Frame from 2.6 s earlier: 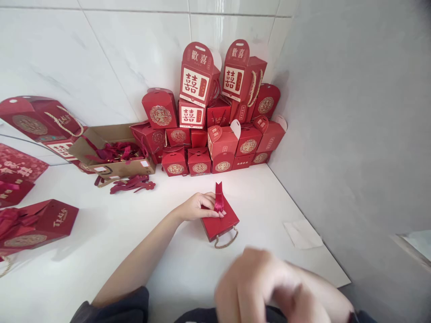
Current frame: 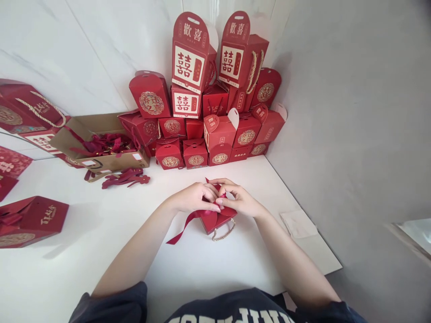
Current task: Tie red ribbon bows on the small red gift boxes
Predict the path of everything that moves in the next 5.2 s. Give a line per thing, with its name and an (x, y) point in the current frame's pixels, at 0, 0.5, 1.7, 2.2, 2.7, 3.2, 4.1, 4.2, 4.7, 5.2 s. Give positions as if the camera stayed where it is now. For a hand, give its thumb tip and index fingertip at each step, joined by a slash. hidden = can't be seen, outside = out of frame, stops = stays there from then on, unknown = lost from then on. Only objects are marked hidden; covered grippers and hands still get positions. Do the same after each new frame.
red satin ribbon: (214, 203) (217, 204) (218, 211) (223, 208) (222, 210) (222, 208) (219, 209) (219, 205) (225, 198) (222, 200)
left hand: (221, 211)/(219, 215) (222, 212)/(214, 216) (217, 210)/(220, 210) (214, 202)/(216, 205) (214, 203)/(217, 204) (213, 203)/(217, 204) (214, 203)/(217, 204) (213, 203)/(217, 204) (214, 204)/(218, 205) (215, 203)/(219, 201)
right hand: (218, 200)/(223, 203) (223, 201)/(220, 194) (226, 217)/(222, 218) (222, 197)/(217, 196) (224, 199)/(217, 197) (228, 199)/(221, 192) (225, 197)/(220, 193) (230, 193)/(224, 187) (245, 188)/(235, 187) (230, 194)/(229, 188)

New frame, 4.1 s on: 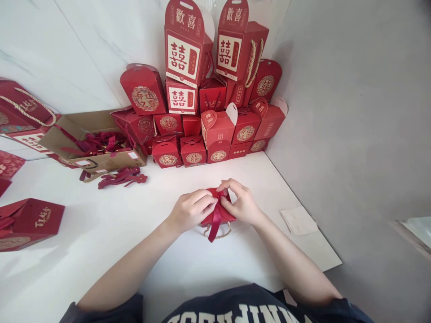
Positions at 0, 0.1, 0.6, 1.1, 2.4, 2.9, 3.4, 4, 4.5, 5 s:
small red gift box with rope handles: (217, 209) (217, 208) (217, 207) (217, 208) (212, 208) (211, 210) (209, 213) (207, 215) stops
red satin ribbon: (218, 208) (218, 205) (223, 197) (221, 200) (212, 204) (211, 207) (209, 210) (211, 207) stops
left hand: (212, 202)/(216, 203) (212, 202)/(215, 204) (212, 203)/(217, 205) (214, 203)/(218, 201) (196, 207)/(188, 212) (191, 220)/(189, 222) (204, 215)/(206, 217) (209, 209)/(212, 205) (211, 205)/(209, 214) (212, 209)/(212, 211)
right hand: (224, 196)/(219, 192) (229, 192)/(222, 186) (244, 186)/(234, 186) (228, 193)/(227, 187) (229, 201)/(238, 210) (227, 200)/(232, 210) (226, 203)/(231, 210) (225, 207)/(218, 207) (215, 205)/(207, 199) (214, 200)/(210, 203)

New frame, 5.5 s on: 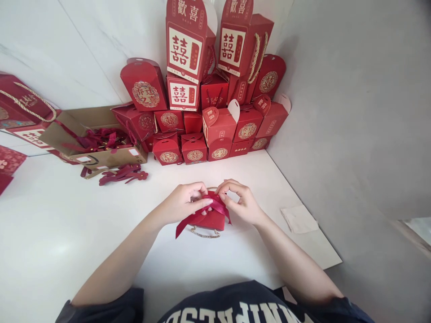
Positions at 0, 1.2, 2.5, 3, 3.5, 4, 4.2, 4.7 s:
left hand: (212, 200)/(208, 203) (213, 210)/(208, 204) (205, 196)/(197, 199) (206, 197)/(204, 203) (199, 202)/(192, 207) (189, 201)/(199, 210) (186, 203)/(202, 213) (188, 200)/(203, 204)
right hand: (220, 196)/(220, 200) (218, 205)/(213, 210) (214, 204)/(212, 203) (215, 203)/(213, 204) (229, 203)/(230, 205) (226, 202)/(222, 198) (223, 202)/(222, 203) (224, 201)/(223, 203)

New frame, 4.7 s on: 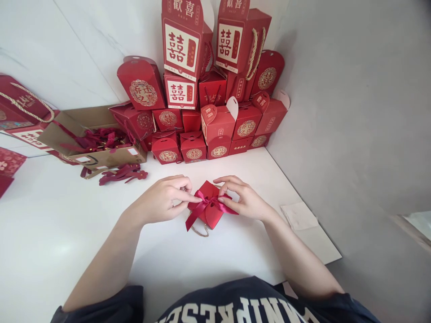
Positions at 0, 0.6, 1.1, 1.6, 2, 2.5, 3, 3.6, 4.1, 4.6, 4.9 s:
small red gift box with rope handles: (208, 205) (208, 205) (209, 205) (210, 205) (209, 203) (209, 195) (210, 196) (208, 201) stops
red satin ribbon: (207, 201) (208, 201) (209, 201) (211, 202) (209, 198) (210, 191) (212, 190) (209, 196) stops
left hand: (187, 198)/(203, 202) (189, 200)/(201, 203) (196, 196)/(200, 197) (205, 204)/(194, 206) (201, 194)/(191, 200) (200, 193)/(193, 204) (202, 192)/(191, 204) (205, 190)/(193, 202) (207, 194)/(193, 205) (207, 197)/(188, 200) (207, 194)/(187, 200)
right hand: (223, 199)/(222, 200) (222, 198)/(222, 200) (220, 201)/(226, 205) (219, 195)/(226, 205) (223, 191)/(229, 202) (235, 176)/(234, 182) (227, 188)/(237, 198) (226, 192)/(239, 202) (222, 198)/(231, 206) (222, 195)/(234, 209) (225, 197)/(236, 212)

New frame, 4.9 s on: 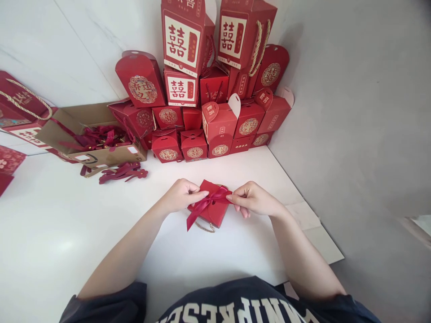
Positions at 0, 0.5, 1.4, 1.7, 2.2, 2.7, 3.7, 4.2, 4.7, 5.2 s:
small red gift box with rope handles: (211, 204) (213, 205) (224, 197) (220, 198) (222, 202) (223, 202) (213, 201) stops
red satin ribbon: (211, 198) (214, 200) (222, 195) (220, 195) (223, 198) (223, 198) (216, 196) (215, 197) (214, 199) (215, 201)
left hand: (209, 194)/(188, 199) (209, 208)/(193, 204) (211, 208)/(207, 212) (199, 200)/(195, 205) (208, 214)/(202, 204) (214, 200)/(210, 209) (213, 197)/(195, 199) (216, 205)/(201, 201) (214, 208)/(194, 207) (215, 209)/(197, 206)
right hand: (227, 197)/(238, 212) (247, 205)/(251, 210) (228, 188)/(229, 196) (230, 189)/(235, 200) (228, 189)/(231, 191) (212, 252)/(203, 239) (227, 231)/(218, 240) (239, 223)/(228, 225) (210, 192)/(218, 196) (223, 193)/(227, 203)

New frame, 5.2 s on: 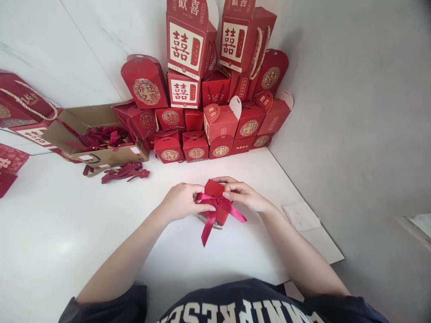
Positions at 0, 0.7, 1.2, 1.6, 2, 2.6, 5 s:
left hand: (216, 208)/(199, 205) (209, 191)/(194, 199) (209, 189)/(195, 199) (209, 189)/(194, 198) (209, 190)/(193, 198) (209, 190)/(191, 196) (216, 202)/(203, 206)
right hand: (224, 193)/(228, 203) (230, 189)/(235, 199) (232, 187)/(237, 196) (231, 186)/(227, 187) (233, 203)/(239, 212) (239, 198)/(245, 210) unknown

